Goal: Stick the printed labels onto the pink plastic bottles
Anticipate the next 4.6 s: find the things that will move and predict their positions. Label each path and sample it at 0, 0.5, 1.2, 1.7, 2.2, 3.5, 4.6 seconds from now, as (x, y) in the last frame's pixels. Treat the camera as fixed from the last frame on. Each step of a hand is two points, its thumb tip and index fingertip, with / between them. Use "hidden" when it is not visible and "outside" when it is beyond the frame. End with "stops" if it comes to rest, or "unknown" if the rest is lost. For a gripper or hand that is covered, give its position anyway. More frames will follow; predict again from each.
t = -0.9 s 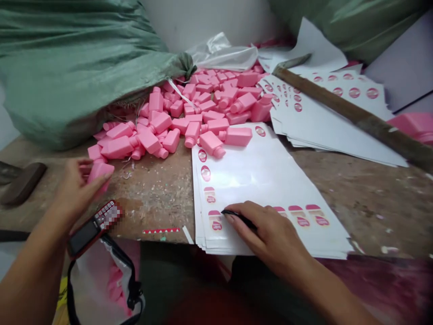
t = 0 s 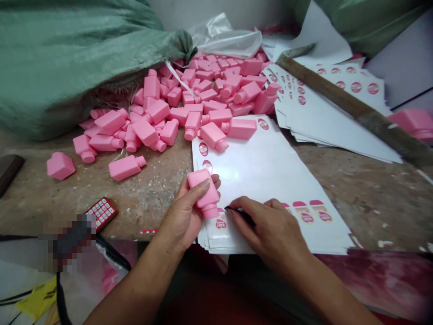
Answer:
pink plastic bottle: (204, 192) (199, 190) (200, 188) (233, 223) (236, 226) (210, 262) hidden
pink plastic bottle: (126, 167) (126, 167) (126, 167) (126, 167) (126, 167) (126, 167) (188, 191)
black pen-like peeling tool: (242, 215) (241, 215) (281, 257) (281, 215) (276, 215) (268, 220) (253, 197)
pink printed label: (221, 220) (221, 220) (245, 262) (256, 233) (246, 227) (212, 267) hidden
left hand: (209, 182)/(205, 172) (201, 179)/(204, 172) (201, 176)/(205, 171) (216, 193)/(223, 186) (209, 194)/(227, 189) (228, 297)/(202, 220) (184, 173)/(195, 169)
right hand: (234, 207)/(231, 211) (235, 208)/(231, 211) (251, 265)/(239, 244) (261, 219)/(263, 184) (254, 212)/(260, 185) (241, 219)/(246, 227) (242, 193)/(233, 190)

